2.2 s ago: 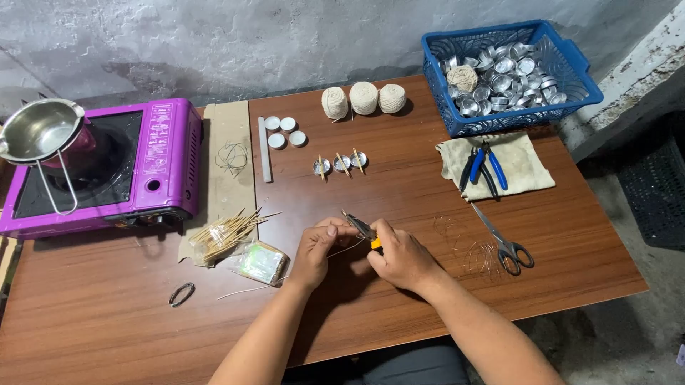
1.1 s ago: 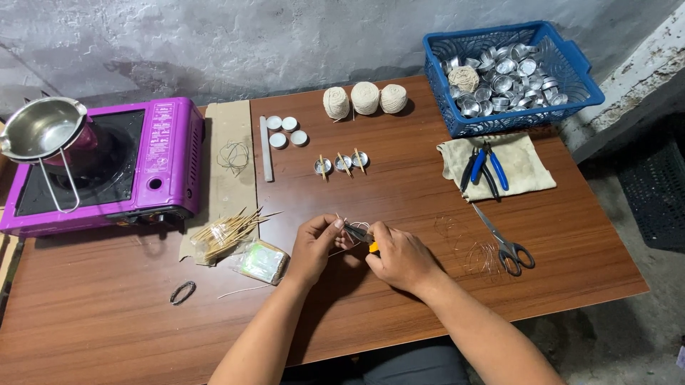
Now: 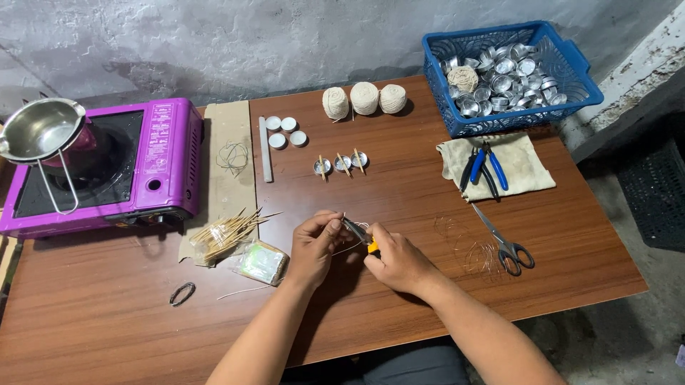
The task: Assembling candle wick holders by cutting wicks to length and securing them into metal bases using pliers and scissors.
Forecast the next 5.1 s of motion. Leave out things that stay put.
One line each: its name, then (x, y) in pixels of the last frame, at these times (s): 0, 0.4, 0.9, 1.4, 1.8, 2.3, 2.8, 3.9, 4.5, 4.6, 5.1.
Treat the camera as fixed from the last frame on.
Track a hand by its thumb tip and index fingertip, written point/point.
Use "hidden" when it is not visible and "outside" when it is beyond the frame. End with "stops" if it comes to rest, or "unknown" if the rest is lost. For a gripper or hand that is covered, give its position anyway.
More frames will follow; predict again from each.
long white wick string: (337, 252) (352, 245) (349, 246) (352, 245) (345, 250) (338, 253) (353, 246) (342, 251) (337, 252) (337, 252) (348, 249)
wooden stick wick holder: (345, 219) (352, 212) (344, 217) (348, 230) (346, 229) (342, 223) (349, 217) (344, 231) (342, 233) (341, 238) (342, 225)
left hand: (339, 219)/(343, 214) (355, 233)/(355, 223) (354, 235)/(351, 232) (354, 234)/(349, 232) (349, 234)/(345, 224) (340, 225)/(335, 214) (345, 231)/(340, 220) (339, 228)/(341, 232) (334, 229)/(343, 218) (336, 220)/(345, 216) (347, 237)/(354, 232)
right hand: (371, 257)/(369, 242) (377, 252)/(375, 236) (373, 255)/(371, 240) (373, 260)/(368, 243) (373, 261)/(368, 244) (372, 258)/(369, 242) (374, 253)/(374, 238) (368, 273)/(363, 272) (371, 266)/(361, 257) (372, 268)/(363, 256) (370, 265)/(356, 257)

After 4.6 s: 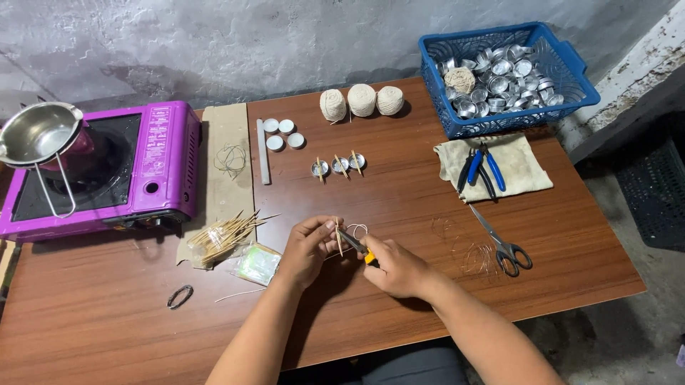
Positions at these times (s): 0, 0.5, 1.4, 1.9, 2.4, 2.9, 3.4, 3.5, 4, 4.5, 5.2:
yellow and black needle-nose pliers: (367, 255) (367, 254) (368, 252) (368, 258) (368, 254) (366, 250) (367, 245) (370, 240) (391, 220) stops
wooden stick wick holder: (339, 240) (339, 227) (341, 222) (341, 230) (346, 237) (341, 234) (333, 224) (333, 224) (347, 232) (350, 237) (358, 242)
left hand: (334, 222)/(342, 218) (344, 239)/(352, 234) (350, 233)/(348, 231) (335, 227)/(337, 231) (337, 222)/(340, 226) (338, 228)/(340, 227) (327, 219)/(332, 222) (327, 218)/(332, 221) (332, 220)/(334, 219) (338, 224)/(340, 222) (357, 229)/(357, 229)
right hand: (370, 269)/(360, 258) (367, 267)/(354, 259) (364, 266)/(359, 262) (368, 280)/(359, 272) (369, 268)/(364, 262) (366, 267)/(357, 254) (370, 265)/(354, 247) (375, 260)/(354, 241) (390, 235)/(390, 211) (386, 236)/(392, 207) (358, 245)/(358, 237)

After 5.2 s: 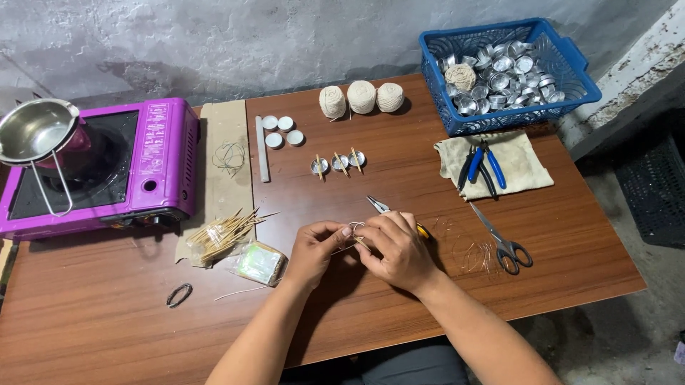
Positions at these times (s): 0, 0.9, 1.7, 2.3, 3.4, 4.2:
long white wick string: (338, 251) (337, 252) (346, 248) (293, 276) (353, 241) (353, 240)
wooden stick wick holder: (359, 241) (353, 231) (353, 227) (357, 219) (339, 215) (340, 215)
left hand: (357, 227)/(357, 227) (344, 222)/(344, 217) (353, 228)/(353, 215) (361, 232)/(362, 228) (348, 225)/(354, 237) (348, 226)/(354, 237)
right hand: (358, 243)/(358, 236) (361, 238)/(358, 230) (362, 238)/(366, 225) (364, 231)/(371, 223) (453, 100)/(472, 113) (510, 70)/(512, 69)

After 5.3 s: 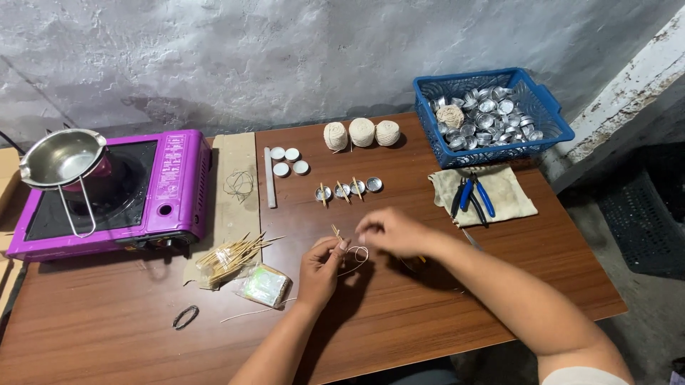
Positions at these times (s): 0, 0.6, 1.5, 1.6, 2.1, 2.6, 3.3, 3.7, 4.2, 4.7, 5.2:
long white wick string: (344, 274) (353, 270) (356, 265) (356, 269) (354, 264) (350, 268) (336, 275) stops
wooden stick wick holder: (338, 236) (372, 191) (374, 185) stops
left hand: (345, 244)/(350, 242) (363, 255)/(360, 242) (359, 258)/(358, 253) (352, 258)/(352, 252) (347, 266)/(343, 255) (345, 264)/(344, 253) (334, 238)/(335, 243) (324, 232)/(325, 241) (310, 229)/(313, 237) (327, 232)/(330, 245) (333, 232)/(342, 248)
right hand: (361, 238)/(356, 232) (377, 206)/(375, 208) (378, 197)/(384, 202) (381, 199)/(387, 203) (362, 249)/(359, 243) (352, 253)/(357, 251) (347, 256)/(342, 255) (343, 265)/(339, 263) (345, 262)/(344, 261) (344, 258)/(338, 242) (339, 260)/(335, 242)

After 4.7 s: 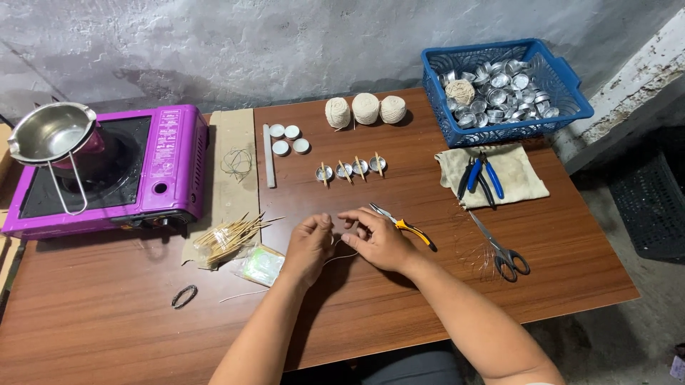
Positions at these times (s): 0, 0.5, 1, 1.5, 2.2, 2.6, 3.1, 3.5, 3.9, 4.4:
black-handled scissors: (497, 246) (497, 246) (497, 246) (497, 246) (524, 244) (460, 253) (388, 276) stops
long white wick string: (336, 258) (340, 257) (345, 256) stops
left hand: (327, 213)/(330, 226) (333, 212)/(343, 229) (350, 227)/(352, 231) (353, 233)/(354, 241) (354, 232)/(355, 241) (353, 232)/(354, 239) (353, 231)/(354, 240) (356, 235)/(358, 241) (357, 235)/(358, 244) (350, 231)/(352, 239)
right hand: (344, 239)/(339, 223) (340, 241)/(335, 223) (354, 219)/(351, 213) (508, 240)/(511, 220) (525, 263)/(527, 259) (447, 282)/(437, 254) (386, 291)/(375, 290) (373, 293)/(367, 286) stops

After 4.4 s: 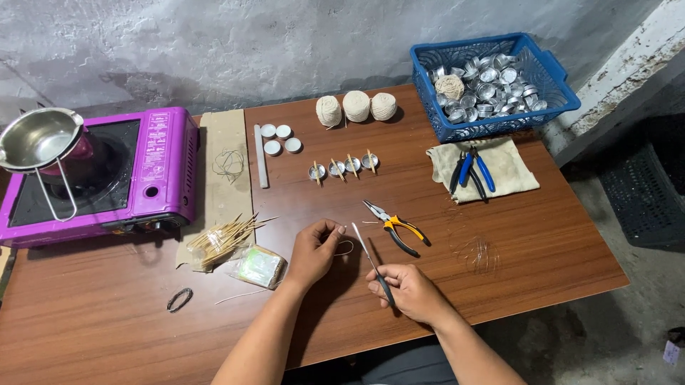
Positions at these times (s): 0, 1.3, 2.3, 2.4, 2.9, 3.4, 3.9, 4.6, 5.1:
black-handled scissors: (377, 273) (527, 234) stops
long white wick string: (341, 253) (259, 292) (310, 266) stops
wooden stick wick holder: hidden hidden hidden hidden hidden (291, 211) (333, 219) (341, 225) (357, 239)
left hand: (343, 229)/(346, 236) (338, 248)/(332, 246) (247, 225)/(242, 224) (248, 225)/(242, 224) (243, 222)/(241, 220) (294, 211)/(293, 206) (338, 221)/(339, 215) (346, 230)/(348, 225) (360, 246)/(362, 241)
right hand: (368, 288)/(365, 284) (528, 252)/(530, 245) (351, 252)/(351, 250) (350, 253)/(349, 251) (351, 252)/(351, 252) (357, 244)/(355, 245) (380, 218)/(382, 218) (371, 228)/(373, 226) (369, 225)/(364, 226)

